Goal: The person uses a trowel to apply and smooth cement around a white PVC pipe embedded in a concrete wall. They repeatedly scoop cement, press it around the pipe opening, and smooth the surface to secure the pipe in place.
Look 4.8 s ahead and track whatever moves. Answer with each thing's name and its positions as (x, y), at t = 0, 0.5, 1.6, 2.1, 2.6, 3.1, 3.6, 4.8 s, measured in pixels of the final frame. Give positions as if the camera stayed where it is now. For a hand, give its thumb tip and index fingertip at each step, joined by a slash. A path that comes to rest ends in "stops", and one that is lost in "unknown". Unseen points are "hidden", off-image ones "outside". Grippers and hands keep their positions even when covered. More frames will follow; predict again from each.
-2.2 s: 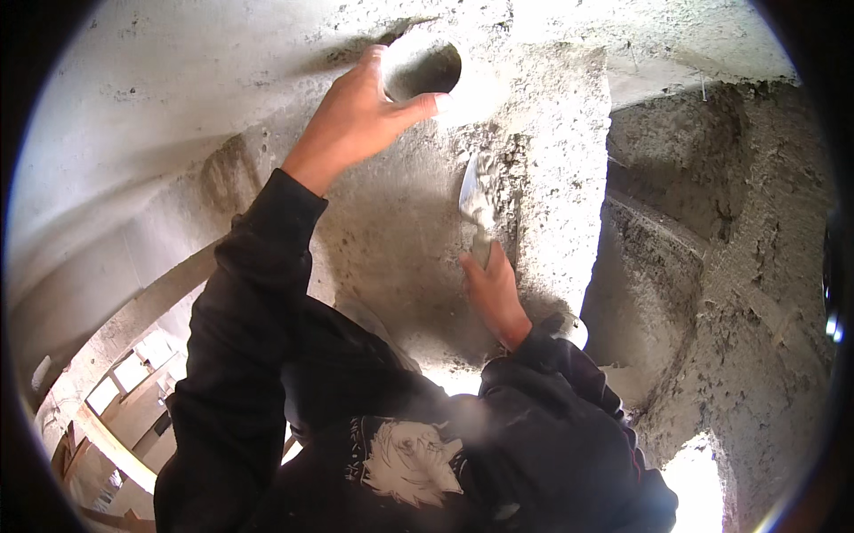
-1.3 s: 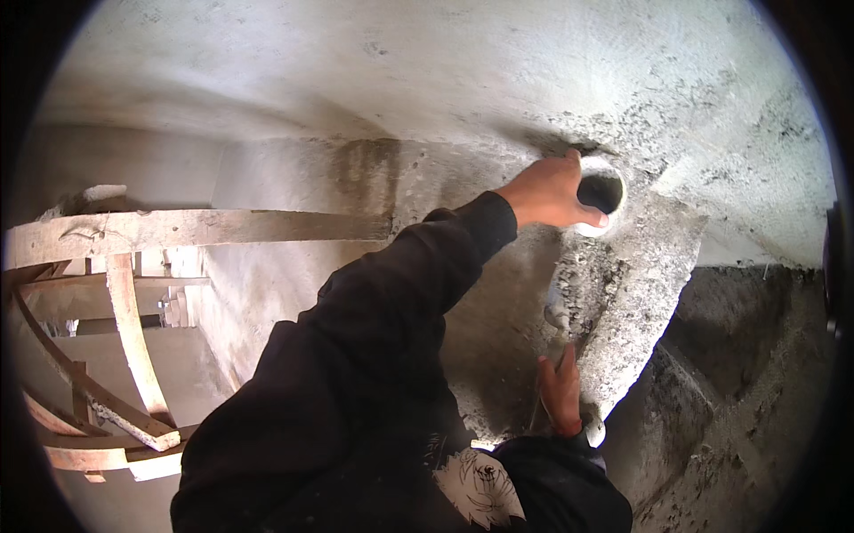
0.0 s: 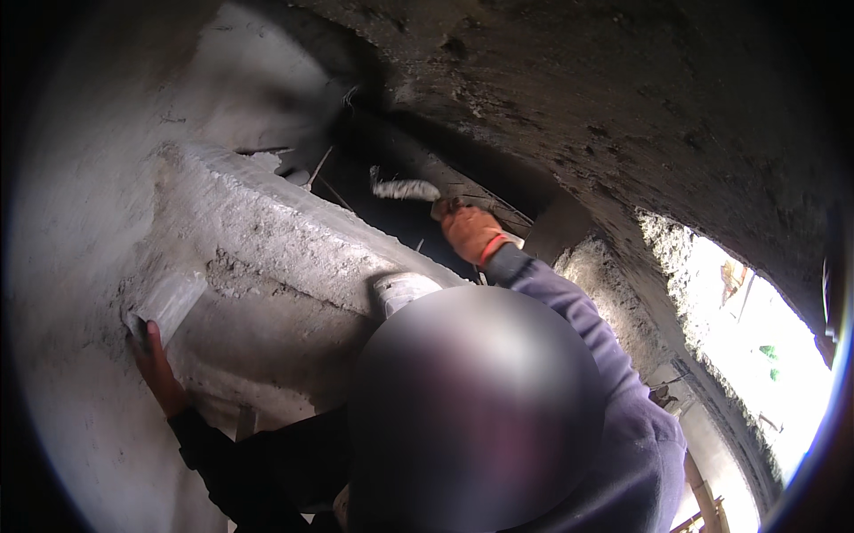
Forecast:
metal trowel with wooden handle: (424, 192) (348, 195) (263, 303) (285, 308) (271, 292) (281, 271) (250, 249) (284, 290)
left hand: (147, 326)/(132, 329) (157, 318)/(143, 313) (166, 310)/(145, 327) (165, 311)/(145, 330) (168, 310)/(145, 332) (166, 310)/(144, 332) (154, 322)/(150, 323) (241, 308)/(227, 300)
right hand: (449, 221)/(448, 207) (390, 252)/(389, 219) (293, 324)/(292, 309) (306, 347)/(309, 324) (284, 327)/(292, 326) (309, 312)/(299, 288) (281, 303)/(277, 288) (298, 321)/(296, 312)

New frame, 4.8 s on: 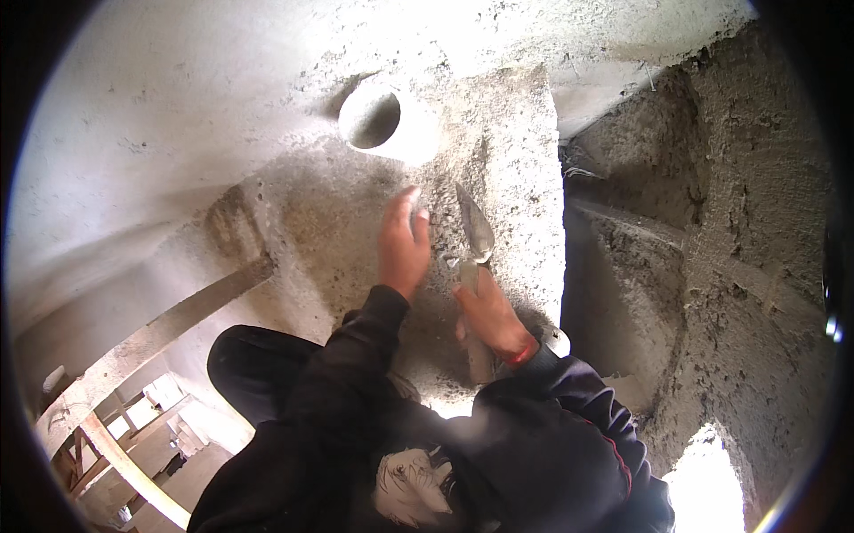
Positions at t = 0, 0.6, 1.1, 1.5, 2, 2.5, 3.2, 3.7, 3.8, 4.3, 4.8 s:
metal trowel with wooden handle: (478, 247) (469, 232) (479, 232) (477, 246) (482, 231) (479, 231) (491, 220) (413, 260) (426, 246) (473, 225) (526, 239)
left hand: (424, 210)/(416, 189) (316, 166)/(320, 140) (313, 185)/(307, 162) (309, 194)/(305, 169) (347, 205)/(341, 180) (341, 213)/(335, 184) (317, 235)/(316, 204) (312, 231)/(312, 202) (314, 235)/(313, 207) (302, 246)/(304, 218) (280, 179)/(282, 154)
right hand: (458, 276)/(460, 268) (463, 265)/(459, 275) (459, 266)/(475, 261) (474, 276)/(469, 270) (465, 265)/(482, 252) (463, 273)/(466, 273) (469, 255)/(474, 253) (420, 293)/(424, 292) (435, 281)/(438, 283) (462, 269)/(481, 256) (522, 300)/(536, 280)

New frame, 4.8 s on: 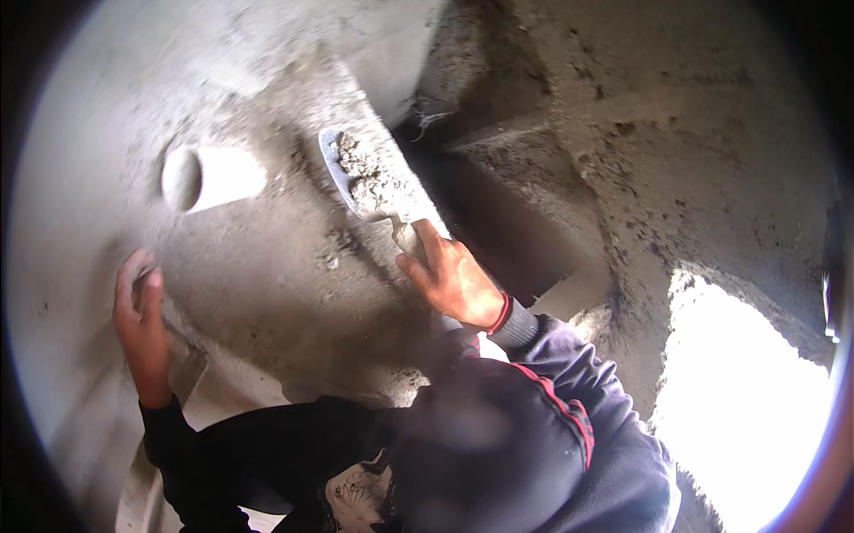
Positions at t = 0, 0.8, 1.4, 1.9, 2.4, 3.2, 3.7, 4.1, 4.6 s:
metal trowel with wooden handle: (379, 205) (488, 196) (458, 162) (323, 298) (324, 242) (346, 189) (381, 142) (388, 159) (338, 176)
left hand: (149, 276)/(143, 253) (148, 190)/(141, 176) (157, 187)/(147, 179) (184, 182)/(159, 174) (192, 184)/(161, 176) (193, 186)/(163, 177) (196, 185)/(162, 174) (198, 185)/(164, 175) (206, 172)/(172, 167)
right hand: (405, 262)/(411, 237) (505, 198)/(490, 216) (488, 228)/(463, 204) (342, 352)/(341, 334) (322, 284)/(341, 271) (382, 244)/(376, 214) (398, 207)/(400, 176) (413, 223)/(411, 196) (343, 226)/(357, 220)

